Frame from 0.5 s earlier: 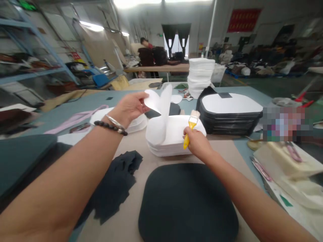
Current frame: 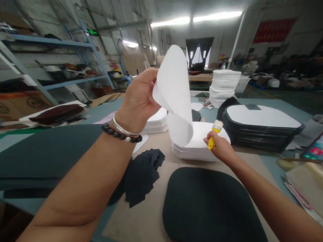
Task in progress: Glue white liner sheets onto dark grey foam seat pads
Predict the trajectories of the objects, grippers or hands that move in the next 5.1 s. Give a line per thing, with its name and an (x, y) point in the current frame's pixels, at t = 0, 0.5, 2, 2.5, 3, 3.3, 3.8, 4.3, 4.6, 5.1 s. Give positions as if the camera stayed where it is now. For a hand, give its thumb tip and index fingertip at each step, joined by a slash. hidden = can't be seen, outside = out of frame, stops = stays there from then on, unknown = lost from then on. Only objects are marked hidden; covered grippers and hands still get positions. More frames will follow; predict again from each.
yellow-handled glue brush: (215, 135) (229, 139) (223, 134) (224, 139) (264, 164) (296, 208) (280, 214) (275, 216) (275, 217) (276, 214)
white oval liner sheet: (175, 94) (193, 120) hidden (178, 110) (204, 140) (215, 202) (214, 206) (211, 205) (210, 205) (213, 205)
left hand: (169, 74)/(169, 62) (172, 94)/(183, 89) unknown
right hand: (205, 140)/(209, 141) (216, 136)/(222, 137) (218, 143)/(217, 140) (212, 144)/(215, 144) (245, 162)/(253, 160) (270, 216)/(276, 212) (263, 221)/(267, 221) (258, 221)/(263, 223) stops

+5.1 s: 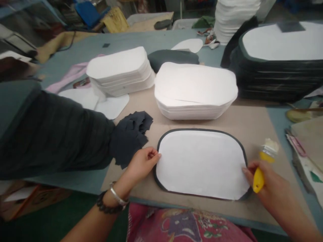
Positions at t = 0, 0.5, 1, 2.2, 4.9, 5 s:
yellow-handled glue brush: (264, 165) (266, 161) (264, 162) (263, 156) (233, 166) (226, 163)
white oval liner sheet: (202, 163) (205, 161) (199, 159) (197, 162) (198, 171) (198, 171)
small dark fabric patch: hidden hidden hidden hidden (146, 145) (164, 156)
left hand: (162, 155)/(156, 160) (160, 150)/(157, 147) (163, 155)/(157, 160) (203, 164)/(204, 144) (136, 143)/(138, 144) (155, 154)/(155, 153)
right hand: (243, 171)/(248, 170) (246, 170)/(256, 167) (246, 167)/(248, 166) (240, 166)/(241, 163) (216, 175)/(214, 168) (208, 170)/(211, 165)

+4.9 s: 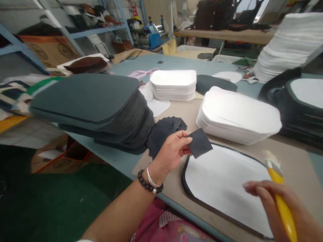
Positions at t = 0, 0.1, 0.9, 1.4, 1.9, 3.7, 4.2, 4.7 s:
yellow-handled glue brush: (279, 192) (274, 184) (280, 177) (277, 180) (263, 153) (158, 106) (248, 165) outside
small dark fabric patch: (200, 143) (216, 157) (248, 181) (244, 175) (235, 156) hidden hidden (239, 152)
dark grey foam seat pad: (86, 96) (86, 96) (86, 96) (86, 96) (86, 96) (62, 99) (193, 159) (251, 203)
left hand: (194, 139)/(190, 141) (211, 152)/(204, 153) (250, 173)/(237, 173) (233, 167)/(228, 167) (225, 154)/(228, 147) (130, 132)/(136, 130) (151, 143)/(167, 152) (197, 170)/(198, 165)
right hand: (257, 195)/(254, 188) (253, 185)/(255, 183) (256, 182)/(265, 178) (253, 176)/(262, 177) (245, 157)/(247, 154) (138, 108)/(151, 110) unknown

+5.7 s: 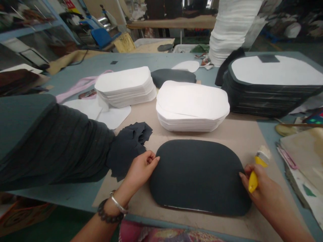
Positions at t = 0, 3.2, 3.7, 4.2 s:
yellow-handled glue brush: (258, 168) (234, 90) (163, 79) (177, 68)
dark grey foam seat pad: (199, 176) (208, 158) stops
left hand: (160, 158)/(155, 164) (203, 138)/(197, 116) (206, 138)/(197, 118) (206, 136)/(199, 119)
right hand: (240, 176)/(245, 174) (217, 83)/(218, 89) (153, 80)/(161, 84) (171, 76)/(174, 73)

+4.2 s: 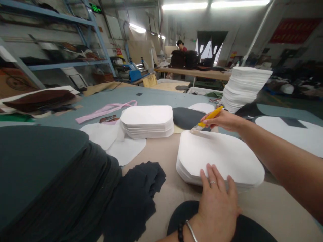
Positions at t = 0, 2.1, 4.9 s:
yellow-handled glue brush: (208, 119) (266, 133) hidden
white oval liner sheet: (220, 157) (220, 157) outside
left hand: (242, 207)/(229, 177) (223, 164)/(223, 165) outside
right hand: (202, 125)/(204, 122) (259, 135)/(260, 132) outside

